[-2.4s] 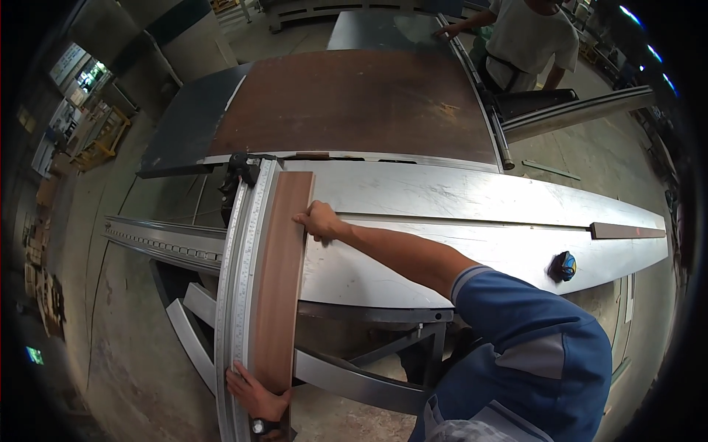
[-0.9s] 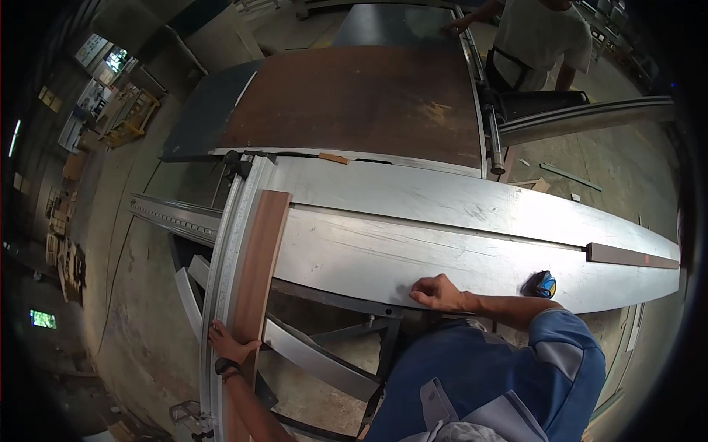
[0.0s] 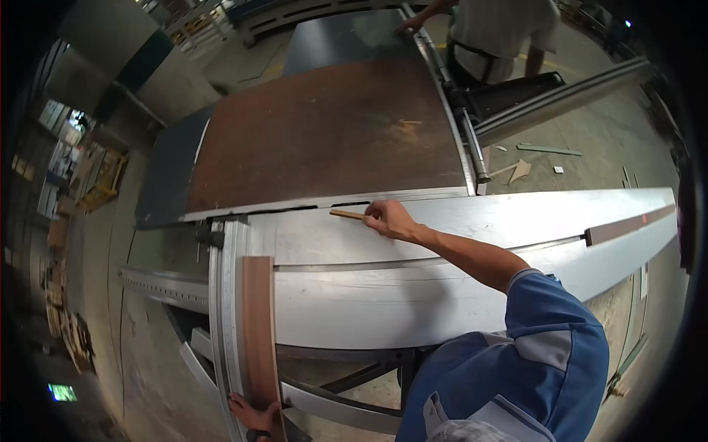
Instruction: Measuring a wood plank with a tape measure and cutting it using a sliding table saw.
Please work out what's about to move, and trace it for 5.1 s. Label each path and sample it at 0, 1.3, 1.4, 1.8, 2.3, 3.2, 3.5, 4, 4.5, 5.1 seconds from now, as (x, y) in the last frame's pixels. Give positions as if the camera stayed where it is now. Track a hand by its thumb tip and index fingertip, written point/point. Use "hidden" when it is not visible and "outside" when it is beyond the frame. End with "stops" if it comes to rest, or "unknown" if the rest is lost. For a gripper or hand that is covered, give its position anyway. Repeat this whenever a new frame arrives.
long reddish-brown wood plank: (260, 370) (281, 405) (285, 407) (294, 404) (372, 351) (399, 334) (395, 348) (428, 322) stops
left hand: (278, 403)/(232, 393) (285, 385)/(264, 385) (290, 392)/(266, 387) (296, 403)/(261, 398) (369, 372)/(334, 368) outside/(306, 438) outside outside (355, 439)/(331, 429) (539, 367)/(536, 348)
right hand: (366, 220)/(370, 219) (484, 291)/(479, 281) (485, 291)/(480, 281) (496, 310)/(491, 301) (576, 311)/(565, 316) (586, 283)/(575, 295) stops

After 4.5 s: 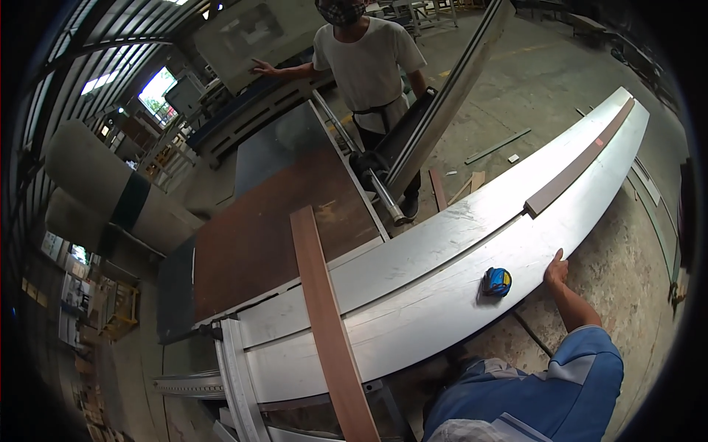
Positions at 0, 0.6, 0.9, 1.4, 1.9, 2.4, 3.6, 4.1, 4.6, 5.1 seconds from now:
blue tape measure: (497, 283) (497, 283) (497, 283) (497, 283) (497, 283) (497, 283) (492, 284) (493, 288) (467, 318) (484, 324)
left hand: outside (411, 354)/(399, 338) outside outside unknown
right hand: (561, 248)/(561, 264) (560, 250)/(559, 265) (560, 249)/(560, 264) (560, 247)/(559, 263) (561, 247)/(561, 263) (560, 249)/(561, 263) (556, 252)/(555, 266) (554, 253)/(553, 266) (523, 331)/(520, 336) (499, 332)/(485, 341)

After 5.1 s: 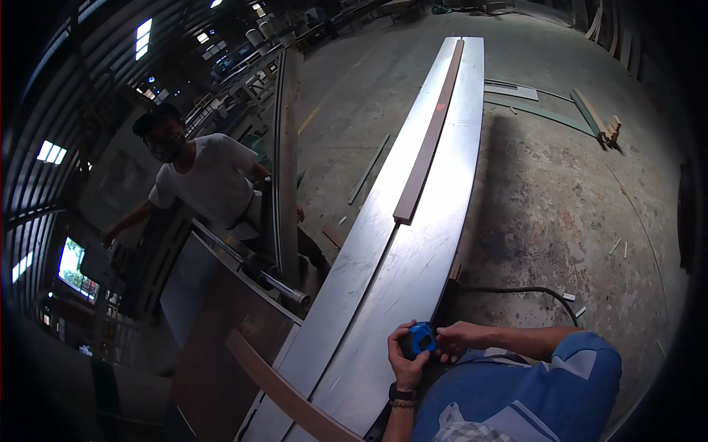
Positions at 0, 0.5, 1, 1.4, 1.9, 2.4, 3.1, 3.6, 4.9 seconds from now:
long reddish-brown wood plank: (290, 400) (290, 400) (290, 400) (290, 400) (290, 400) (290, 400) (290, 400) (290, 400) outside
blue tape measure: (419, 339) (411, 353) (402, 366) (403, 369) (428, 392) (423, 394) (418, 434) outside outside
left hand: (428, 350)/(409, 329) (423, 363)/(400, 349) (409, 366)/(393, 353) (412, 372)/(397, 356) (427, 375)/(426, 373) (418, 370)/(425, 372) (398, 422)/(410, 419) outside outside
right hand: (441, 333)/(437, 347) (428, 341)/(431, 350) (426, 354)/(420, 349) (428, 357)/(425, 352) (424, 352)/(422, 345) (410, 255)/(401, 253) (386, 394)/(387, 393) (297, 372)/(308, 374) outside

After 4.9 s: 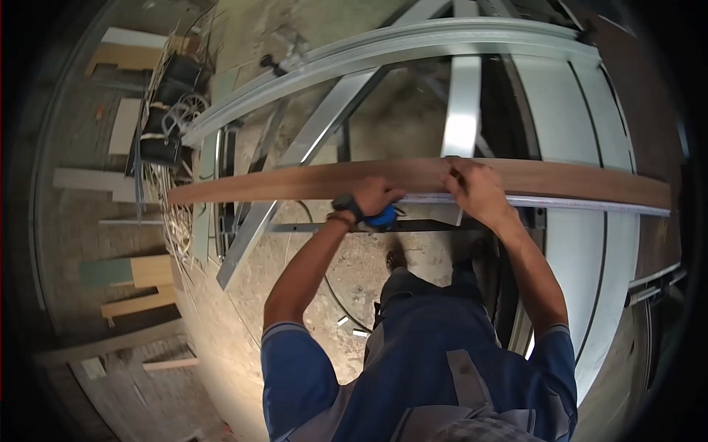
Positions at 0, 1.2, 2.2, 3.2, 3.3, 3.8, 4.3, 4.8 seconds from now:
long reddish-brown wood plank: (415, 177) (391, 177) stops
blue tape measure: (382, 217) (425, 370) (508, 429) stops
pink sticker label: hidden hidden hidden hidden hidden (431, 385) (429, 393) (427, 370)
white backing paper: hidden hidden hidden (486, 355) (486, 355) (438, 399) (441, 399) (437, 371)
left hand: (403, 193)/(395, 195) (456, 359)/(446, 360) (526, 430)/(545, 433) (410, 404)/(411, 394) (413, 404)/(414, 395) (423, 395)/(426, 385) (426, 397)/(423, 393) (423, 376)/(423, 367)
right hand: (450, 177)/(451, 165) (402, 407)/(404, 399) outside (489, 360)/(492, 359) (498, 356)/(501, 352) (431, 395)/(438, 384) (435, 403)/(434, 396) (433, 383)/(428, 377)

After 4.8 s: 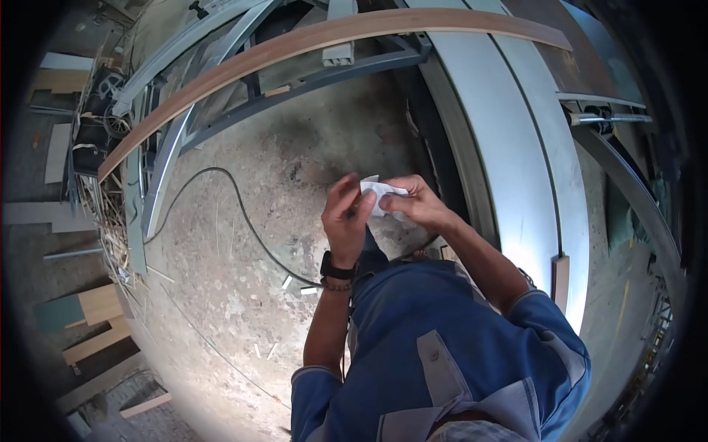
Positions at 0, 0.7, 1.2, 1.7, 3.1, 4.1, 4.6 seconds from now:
blue tape measure: (522, 289) (522, 289) (522, 289) (522, 289) (522, 289) (527, 314) (416, 123)
pink sticker label: (367, 185) (293, 99) (331, 24) (335, 26) (321, 35) stops
white backing paper: (383, 197) (406, 164) hidden hidden hidden (413, 284) (413, 284)
left hand: (366, 195)/(360, 182) (283, 100)/(291, 100) (300, 47)/(284, 40) (344, 126)/(360, 113) (302, 80)/(308, 45) (336, 126)/(353, 121) (387, 115)/(401, 109)
right hand: (383, 205)/(373, 200) (400, 134)/(402, 112) (352, 39)/(350, 33) (355, 28)/(356, 34) (333, 50)/(339, 34) (535, 310)/(547, 323) (407, 131)/(437, 131)

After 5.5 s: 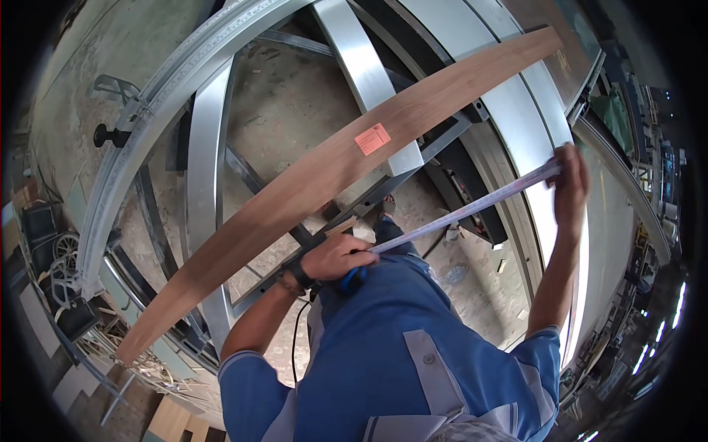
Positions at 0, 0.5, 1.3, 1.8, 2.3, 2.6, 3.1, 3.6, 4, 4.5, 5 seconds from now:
blue tape measure: (352, 278) (351, 286) (357, 287) (357, 280) (286, 323) (286, 324) (288, 316) (302, 307) (326, 309) (353, 305) (342, 314)
dark pen: hidden hidden (571, 280) (437, 265) (272, 207) (268, 211) (298, 260) (366, 261) (361, 268) (386, 251) (518, 187)
left hand: (375, 258)/(372, 261) (377, 264)/(371, 271) (381, 264)/(371, 270) (366, 251)/(367, 263) (256, 273)/(283, 281) (258, 281)/(284, 286) (264, 268)/(286, 277) (285, 255)/(305, 267) (318, 259)/(331, 273) (356, 261)/(361, 274) (350, 277)/(352, 285)

